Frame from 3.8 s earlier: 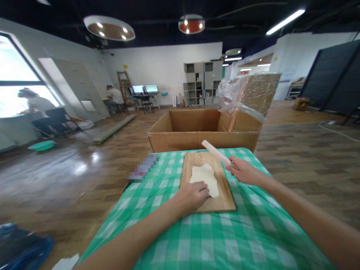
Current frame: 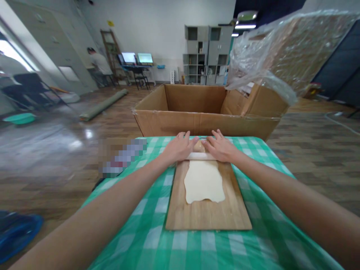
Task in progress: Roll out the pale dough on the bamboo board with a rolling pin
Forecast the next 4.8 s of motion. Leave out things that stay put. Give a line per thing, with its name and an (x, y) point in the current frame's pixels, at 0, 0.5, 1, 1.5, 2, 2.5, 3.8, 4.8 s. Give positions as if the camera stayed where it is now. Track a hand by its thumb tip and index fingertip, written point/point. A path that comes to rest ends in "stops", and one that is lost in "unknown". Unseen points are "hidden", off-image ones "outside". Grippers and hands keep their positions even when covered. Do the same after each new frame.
pale wooden rolling pin: (200, 156) (200, 171) (196, 160) (196, 154) (195, 165) (193, 160) (195, 167) (192, 149)
pale dough sheet: (204, 179) (200, 183) (202, 183) (201, 179) (196, 179) (201, 181) (198, 181) (205, 177)
left hand: (196, 142)/(194, 137) (191, 167)/(187, 154) (191, 150)/(188, 143) (193, 141)/(190, 138) (186, 158)/(187, 148) (189, 151)/(187, 143) (192, 177)/(185, 157) (185, 135)/(179, 128)
right hand: (204, 148)/(202, 144) (203, 179)/(207, 156) (200, 155)/(204, 144) (200, 146)/(205, 136) (195, 176)/(203, 155) (196, 155)/(201, 146) (199, 178)/(202, 155) unknown

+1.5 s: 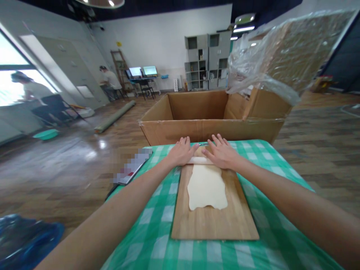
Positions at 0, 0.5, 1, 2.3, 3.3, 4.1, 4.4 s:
pale wooden rolling pin: (200, 160) (200, 172) (198, 166) (199, 174) (196, 155) (196, 162) (197, 173)
left hand: (197, 148)/(194, 144) (190, 165)/(191, 155) (192, 158)/(190, 150) (196, 185)/(189, 164) (189, 142)/(183, 136) (192, 157)/(188, 147) (193, 179)/(186, 159)
right hand: (203, 152)/(208, 142) (199, 184)/(206, 161) (199, 162)/(204, 152) (203, 186)/(206, 162) unknown

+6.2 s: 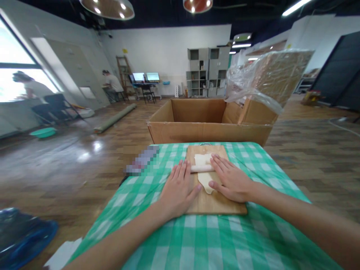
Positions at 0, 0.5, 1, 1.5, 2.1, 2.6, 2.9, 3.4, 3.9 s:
pale wooden rolling pin: (202, 168) (202, 157) (201, 153) (200, 162) (208, 167) (206, 155) (205, 152) (207, 158) (210, 167)
left hand: (199, 185)/(192, 163) (198, 151)/(190, 146) (198, 144)/(187, 139) (197, 164)/(191, 155) (201, 171)/(199, 165) (203, 147)/(196, 140) (200, 144)/(201, 141) (204, 152)/(197, 147) (207, 172)/(196, 158)
right hand: (210, 184)/(209, 160) (202, 150)/(205, 144) (201, 144)/(204, 139) (205, 168)/(206, 155) (218, 165)/(214, 157) (208, 145)/(211, 140) (209, 141)/(210, 140) (211, 152)/(214, 147) (215, 173)/(217, 156)

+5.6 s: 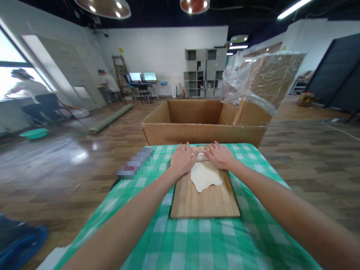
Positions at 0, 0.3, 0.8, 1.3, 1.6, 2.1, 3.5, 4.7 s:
pale wooden rolling pin: (202, 158) (203, 168) (204, 158) (200, 151) (201, 153) (204, 162) (202, 152) (202, 171)
left hand: (198, 153)/(189, 145) (201, 175)/(192, 158) (199, 152)/(192, 145) (198, 141)/(189, 138) (200, 146)/(191, 139) (202, 166)/(193, 153) (201, 147)/(196, 143) (192, 162)/(186, 156)
right hand: (203, 152)/(207, 149) (210, 179)/(212, 160) (204, 151)/(206, 145) (202, 143)/(201, 141) (202, 146)/(205, 144) (207, 170)/(211, 156) (204, 145)/(207, 145) (204, 163)/(204, 152)

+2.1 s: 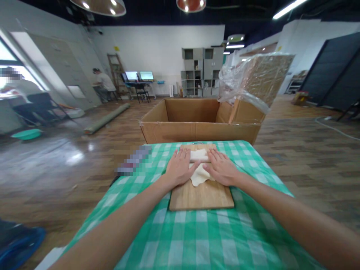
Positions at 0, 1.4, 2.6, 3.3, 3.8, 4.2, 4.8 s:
pale wooden rolling pin: (200, 159) (199, 150) (199, 167) (197, 159) (202, 170) (198, 159) (198, 159)
left hand: (199, 163)/(191, 150) (198, 145)/(194, 141) (189, 159)/(183, 154) (187, 147)/(186, 147) (188, 166)/(185, 156) (187, 152)/(188, 148) (190, 153)/(190, 149)
right hand: (203, 166)/(207, 153) (200, 143)/(204, 143) (201, 159)/(200, 149) (196, 148)/(200, 143) (198, 180)/(201, 159) (193, 151)/(196, 144) (194, 152)/(199, 145)

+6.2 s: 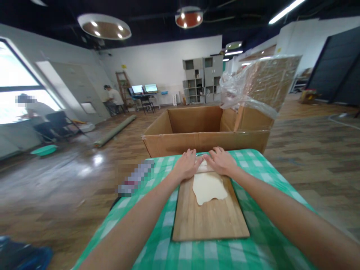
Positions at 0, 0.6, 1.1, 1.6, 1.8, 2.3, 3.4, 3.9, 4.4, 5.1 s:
pale wooden rolling pin: (205, 169) (210, 183) (209, 165) (209, 169) (209, 175) (209, 185) (206, 178) (210, 190) (208, 171) (211, 178)
left hand: (202, 160)/(197, 153) (209, 190)/(199, 172) (205, 154)/(200, 147) (206, 162)/(199, 154) (206, 172)/(199, 162) (202, 193)/(195, 178) (200, 176)/(193, 165) (206, 204)/(196, 180) (205, 161)/(197, 154) (207, 178)/(199, 164)
right hand: (206, 157)/(210, 155) (216, 197)/(217, 174) (212, 158)/(207, 153) unknown

